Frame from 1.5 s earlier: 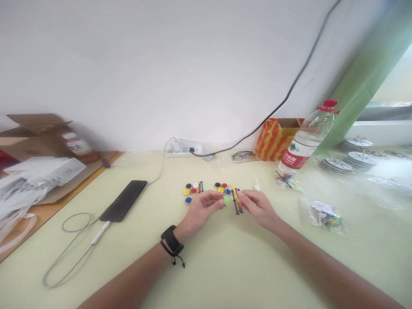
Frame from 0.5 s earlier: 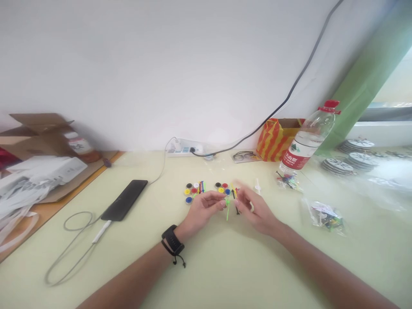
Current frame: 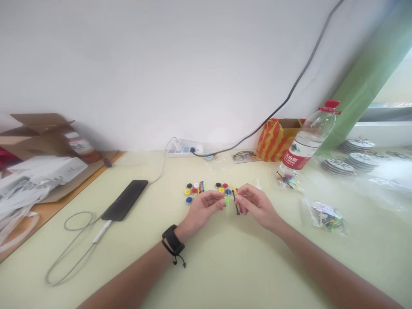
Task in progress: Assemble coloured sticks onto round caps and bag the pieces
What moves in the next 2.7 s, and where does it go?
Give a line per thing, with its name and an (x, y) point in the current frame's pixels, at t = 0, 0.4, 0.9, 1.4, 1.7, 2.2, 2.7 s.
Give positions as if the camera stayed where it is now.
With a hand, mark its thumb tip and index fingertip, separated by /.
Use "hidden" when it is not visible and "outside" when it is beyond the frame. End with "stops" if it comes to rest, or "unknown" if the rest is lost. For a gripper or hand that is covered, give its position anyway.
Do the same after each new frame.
right hand: (238, 197)/(238, 199) (237, 198)/(236, 197) (236, 200)/(233, 198) (237, 195)/(241, 178) (239, 195)/(251, 212) (237, 195)/(238, 200) (237, 196)/(237, 200)

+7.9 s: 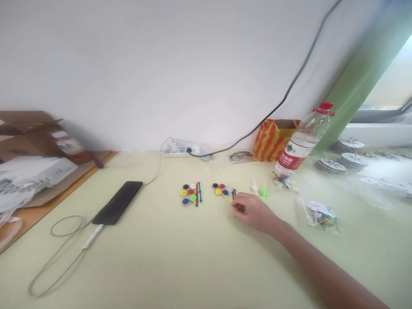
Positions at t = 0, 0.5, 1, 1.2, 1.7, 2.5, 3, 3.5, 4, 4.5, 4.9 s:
yellow round cap: (218, 191) (219, 198) (222, 203) (223, 206) (213, 214) (212, 207) (217, 208) (218, 209) (217, 212) (222, 210) (219, 207)
yellow stick: (227, 199) (230, 203) (232, 208) (233, 209) (227, 213) (218, 205) (222, 208) (222, 209) (221, 212) (223, 217) (220, 214)
right hand: (241, 211)/(237, 214) (244, 211)/(241, 217) (244, 217)/(245, 223) (245, 214)/(248, 221) (243, 212)/(240, 218) (229, 204)/(228, 205) (228, 210)/(228, 214) (228, 209)/(226, 209) (228, 212)/(225, 216) (233, 203)/(229, 202) (230, 208)/(227, 186)

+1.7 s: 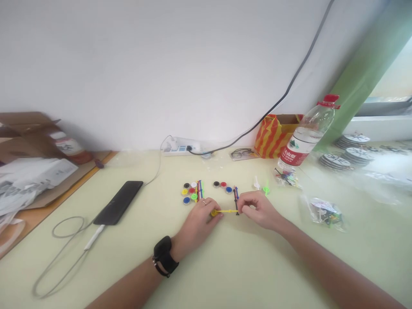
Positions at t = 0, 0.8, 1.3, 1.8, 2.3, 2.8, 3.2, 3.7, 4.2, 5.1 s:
yellow round cap: (214, 213) (213, 206) (218, 207) (219, 208) (218, 211) (223, 209) (220, 206) (222, 208) (224, 209) (255, 184)
yellow stick: (228, 211) (219, 204) (223, 207) (223, 208) (222, 211) (224, 216) (221, 213) (224, 214) (226, 215) (253, 182)
left hand: (221, 214)/(221, 215) (222, 210)/(218, 206) (224, 212)/(224, 206) (222, 214)/(224, 205) (222, 215)/(223, 211) (221, 212)/(221, 204) (219, 209)/(217, 203) (221, 210)/(219, 207) (224, 214)/(221, 209) (225, 218)/(225, 214)
right hand: (245, 210)/(242, 217) (230, 203)/(230, 203) (229, 209)/(230, 212) (230, 208)/(227, 208) (230, 211)/(227, 215) (234, 202)/(231, 200) (231, 207)/(228, 184) (227, 210)/(232, 209) (226, 214)/(230, 217) (254, 187)/(256, 189)

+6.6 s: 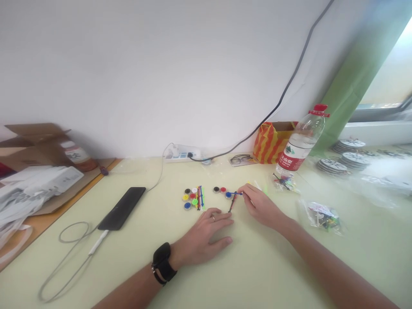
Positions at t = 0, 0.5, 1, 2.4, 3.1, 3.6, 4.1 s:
blue round cap: (229, 194) (228, 194) (222, 220) (219, 214) (223, 214) (221, 211) (223, 213)
blue stick: (236, 193) (235, 194) (229, 214) (215, 218) (225, 218) (223, 213) (225, 214)
left hand: (230, 243)/(238, 225) (232, 248)/(239, 223) (223, 225)/(226, 220) (223, 219)/(223, 215) (223, 218)/(223, 213) (221, 213)/(219, 208) (221, 217)/(220, 211)
right hand: (247, 197)/(238, 196) (246, 198)/(237, 197) (239, 210)/(233, 215) (228, 215)/(225, 212) (232, 207)/(227, 194) (230, 216)/(226, 210) (225, 217)/(231, 224)

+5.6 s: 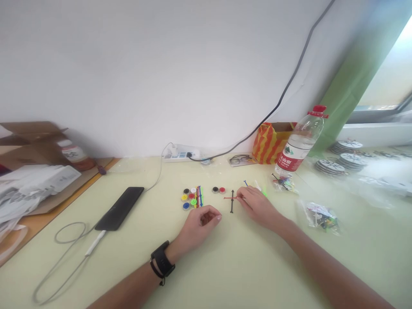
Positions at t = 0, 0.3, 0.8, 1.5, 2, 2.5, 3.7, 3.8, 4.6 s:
red round cap: (221, 190) (221, 190) (222, 190) (216, 220) (218, 214) (218, 212) (219, 210) (219, 210) (221, 213)
red stick: (233, 197) (232, 190) (232, 192) (223, 216) (213, 210) (217, 214) (221, 212) stops
left hand: (221, 217)/(221, 222) (222, 217)/(220, 221) (222, 217)/(220, 222) (222, 222)/(220, 224) (225, 222)/(225, 215) (223, 218)/(223, 212) (220, 214)/(218, 209) (219, 214)/(217, 209) (221, 216)/(220, 212)
right hand: (241, 198)/(239, 203) (247, 195)/(239, 197) (241, 200)/(232, 200) (230, 214)/(244, 223) (227, 222)/(226, 220) (230, 216)/(227, 218) (232, 207)/(226, 202) (231, 209)/(224, 199) (224, 216)/(232, 223)

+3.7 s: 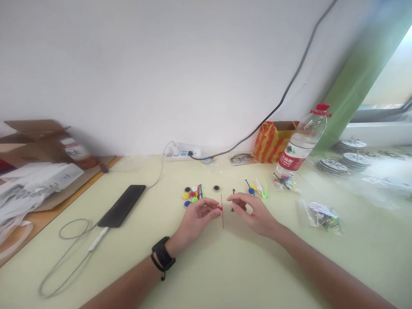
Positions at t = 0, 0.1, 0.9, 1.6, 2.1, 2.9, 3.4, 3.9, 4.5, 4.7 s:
red round cap: (220, 208) (220, 208) (222, 211) (242, 189) (244, 196) (245, 193) stops
red stick: (222, 210) (222, 210) (224, 212) (244, 185) (242, 194) (242, 186) stops
black stick: (233, 200) (233, 200) (233, 200) (233, 200) (233, 200) (226, 212) (222, 203) (225, 191) (225, 192) (228, 200)
left hand: (221, 212)/(219, 207) (220, 212)/(218, 207) (222, 215)/(221, 210) (222, 211)/(223, 210) (224, 216)/(223, 219) (223, 216)/(223, 213) (214, 206)/(215, 206) (210, 203)/(215, 207) (206, 215)/(203, 241) (207, 205)/(207, 222)
right hand: (233, 206)/(227, 201) (232, 208)/(225, 197) (225, 215)/(233, 221) (244, 192)/(247, 200) (244, 199)/(249, 206) (235, 208)/(232, 212) (239, 206)/(232, 211) (238, 203)/(230, 200) (237, 205)/(231, 203) (234, 205)/(241, 215)

